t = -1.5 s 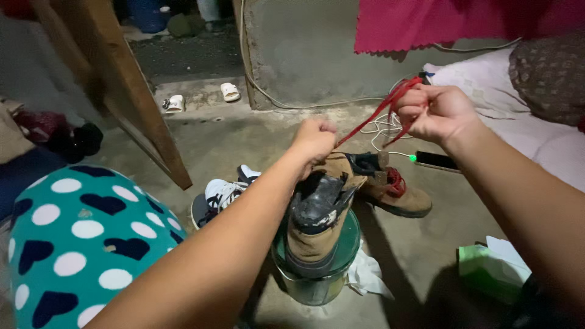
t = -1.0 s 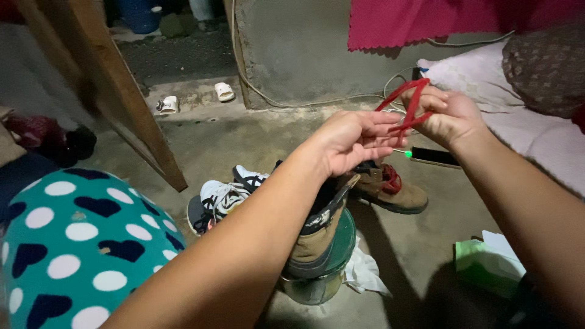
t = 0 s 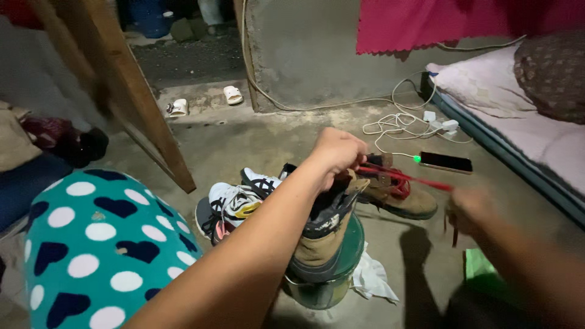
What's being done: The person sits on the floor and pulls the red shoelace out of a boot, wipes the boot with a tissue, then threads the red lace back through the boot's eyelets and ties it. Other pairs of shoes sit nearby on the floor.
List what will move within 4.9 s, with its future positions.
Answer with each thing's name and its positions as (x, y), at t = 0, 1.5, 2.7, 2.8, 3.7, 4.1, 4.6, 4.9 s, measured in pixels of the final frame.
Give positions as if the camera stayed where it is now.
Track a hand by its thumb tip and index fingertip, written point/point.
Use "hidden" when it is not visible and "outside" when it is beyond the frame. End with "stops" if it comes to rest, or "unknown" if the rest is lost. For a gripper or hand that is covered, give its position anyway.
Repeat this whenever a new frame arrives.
red shoelace: (416, 180) (399, 251) stops
tan boot with black collar: (327, 224) (316, 220) (317, 217) (319, 215) (319, 214) (317, 218) (325, 218) (323, 218)
white wet wipe: (373, 278) (329, 146) (322, 139) (328, 130) (338, 117) (309, 146) (344, 156) (328, 167)
left hand: (363, 152)/(366, 154) (308, 194)/(297, 173) (299, 140)/(293, 154) (304, 132)/(279, 151) (307, 145)/(306, 160) (321, 162)/(306, 169) (328, 173)/(295, 189) (317, 192)/(298, 200)
right hand: (449, 188)/(446, 191) (337, 170)/(341, 164) (332, 155)/(339, 149) (334, 152)/(339, 146) (347, 130)/(346, 132) (329, 163)/(325, 163) (354, 149)/(340, 131) (333, 168)/(325, 157)

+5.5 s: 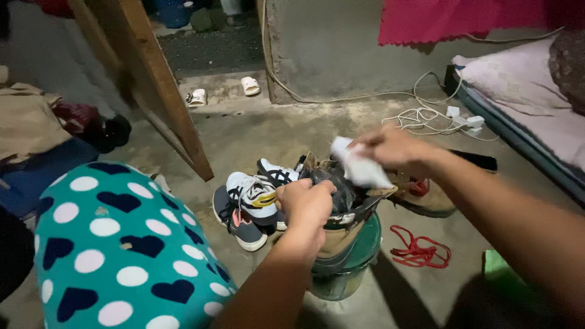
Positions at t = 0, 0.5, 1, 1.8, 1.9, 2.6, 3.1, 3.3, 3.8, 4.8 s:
tan boot with black collar: (344, 215) (346, 215) (347, 214) (340, 218) (337, 218) (336, 218) (339, 218) (341, 212) (343, 211) (370, 177)
white wet wipe: (360, 165) (356, 171) (350, 177) (331, 175) (348, 185) (347, 179) (349, 186) (377, 156) (397, 149) (406, 164)
left hand: (334, 187)/(317, 188) (336, 188)/(324, 186) (339, 190)/(321, 188) (326, 178)/(322, 186) (320, 167)/(315, 175) (331, 173)/(318, 182) (330, 171)/(328, 182) (333, 175)/(328, 184) (341, 184)/(330, 195) (379, 187)/(356, 168)
right hand: (357, 160)/(352, 161) (360, 161)/(356, 163) (351, 172)/(337, 174) (342, 188)/(342, 179) (365, 191)/(352, 187) (365, 190)/(362, 180) (363, 192)/(352, 188) (393, 152)/(391, 149) (396, 138)/(392, 130) (413, 147)/(407, 152)

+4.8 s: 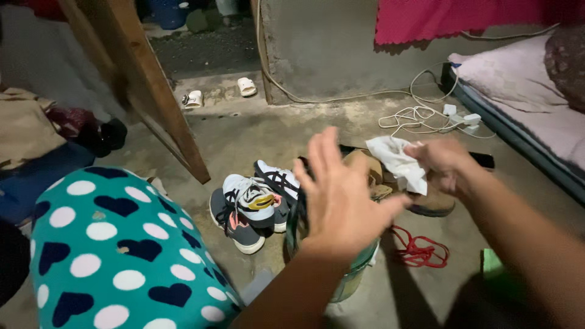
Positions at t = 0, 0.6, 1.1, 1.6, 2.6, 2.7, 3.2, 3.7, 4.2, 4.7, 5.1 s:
tan boot with black collar: (364, 178) (338, 212) (339, 205) (327, 203) (356, 197) (354, 198) (360, 199) (365, 185) (351, 213) (354, 220) (351, 219)
white wet wipe: (399, 163) (364, 176) (381, 175) (363, 185) (358, 163) (365, 165) (386, 159) (404, 156) (388, 150) (372, 140) (353, 152)
left hand: (373, 188)/(349, 169) (338, 178)/(327, 180) (327, 175)/(305, 168) (317, 169)/(304, 171) (347, 194)/(336, 192) (343, 194)/(332, 189) (349, 194)/(338, 192) (360, 221)/(352, 215) (417, 255)/(397, 246) (426, 273)/(412, 265) (420, 271)/(409, 261)
right hand: (407, 146)/(401, 151) (365, 192)/(359, 177) (393, 180)/(390, 170) (368, 197)/(364, 188) (367, 163)/(360, 154) (379, 179)/(361, 169) (381, 180)/(371, 170) (402, 146)/(401, 139) (386, 140)/(381, 132) (373, 135)/(362, 134) (360, 145)/(350, 146)

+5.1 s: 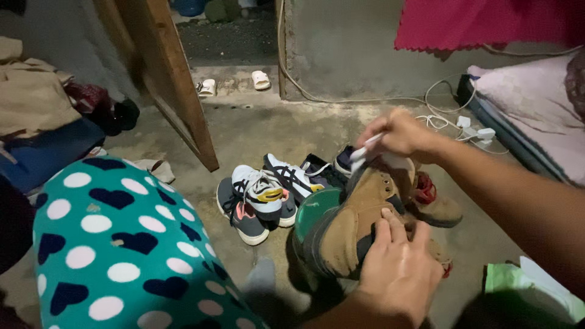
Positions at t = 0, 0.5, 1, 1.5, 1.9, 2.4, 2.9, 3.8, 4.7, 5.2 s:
tan boot with black collar: (356, 219) (350, 227) (334, 224) (357, 201) (363, 199) (365, 215) (365, 219) (368, 215) (364, 188) (363, 190)
white wet wipe: (364, 154) (359, 171) (341, 180) (338, 168) (363, 161) (356, 171) (326, 166) (363, 168) (424, 162) (410, 164)
left hand: (422, 277)/(412, 266) (419, 276)/(409, 264) (400, 245)/(389, 237) (330, 198)/(316, 187) (325, 195)/(328, 186) (331, 217)/(334, 206) (338, 224)/(342, 213) (341, 229)/(345, 216) (331, 193)/(322, 179) (384, 219)/(361, 215)
right hand: (371, 147)/(361, 148) (361, 167)/(351, 168) (346, 181)/(337, 176) (350, 170)/(342, 162) (375, 167)/(366, 160) (376, 180)/(360, 175) (328, 175)/(316, 174) (383, 165)/(357, 176) (432, 160)/(425, 147) (407, 156)/(406, 142)

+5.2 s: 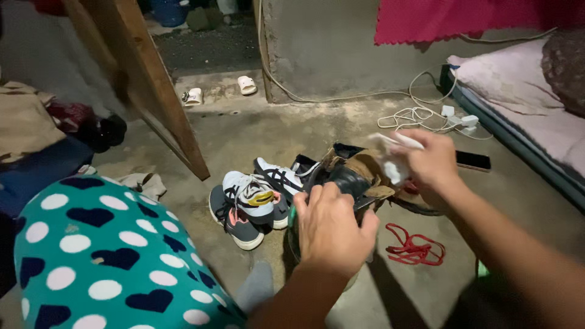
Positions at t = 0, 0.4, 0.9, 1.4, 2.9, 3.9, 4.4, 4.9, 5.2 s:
tan boot with black collar: (352, 187) (339, 206) (349, 207) (327, 202) (372, 179) (333, 203) stops
white wet wipe: (395, 157) (365, 184) (364, 174) (352, 166) (400, 263) stops
green wet wipes pack: (482, 271) (482, 271) (482, 271) (482, 271) (482, 271) (539, 273) (534, 279) (501, 274) (501, 272)
left hand: (373, 214)/(351, 212) (322, 192)/(318, 189) (358, 205)/(341, 202) (325, 166)/(319, 186) (380, 180)/(363, 163) (443, 209)/(441, 195) (447, 214)/(445, 202) (441, 220)/(437, 209) (437, 230)/(434, 219)
right hand: (395, 150)/(392, 136) (375, 194)/(368, 187) (384, 177)/(357, 174) (347, 188)/(343, 169) (478, 258)/(481, 249) (501, 276)/(514, 272) (501, 282)/(516, 282) (495, 261)/(513, 273) (526, 295)/(544, 306)

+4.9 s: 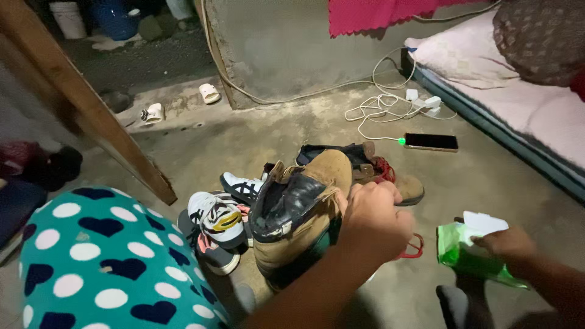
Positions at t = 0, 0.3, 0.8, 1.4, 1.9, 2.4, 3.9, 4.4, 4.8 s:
green wet wipes pack: (477, 250) (478, 247) (478, 247) (479, 247) (479, 245) (476, 236) (446, 252) stops
white wet wipe: hidden hidden hidden hidden (492, 236) (498, 226) (369, 179) (369, 174) (373, 157)
left hand: (399, 213)/(396, 202) (398, 223)/(395, 212) (404, 230)/(400, 225) (404, 237)/(391, 227) (396, 231)/(390, 225) (394, 229)/(391, 226) (352, 172)/(365, 166) (335, 169)/(338, 172) (360, 159)/(340, 158)
right hand: (471, 238)/(489, 247) (504, 266)/(521, 273) (494, 244)/(504, 249) (490, 243)/(499, 247) (501, 240)/(510, 245) (509, 235)/(517, 239) (398, 165)/(386, 163) (409, 143)/(402, 148) (394, 122)/(379, 132)

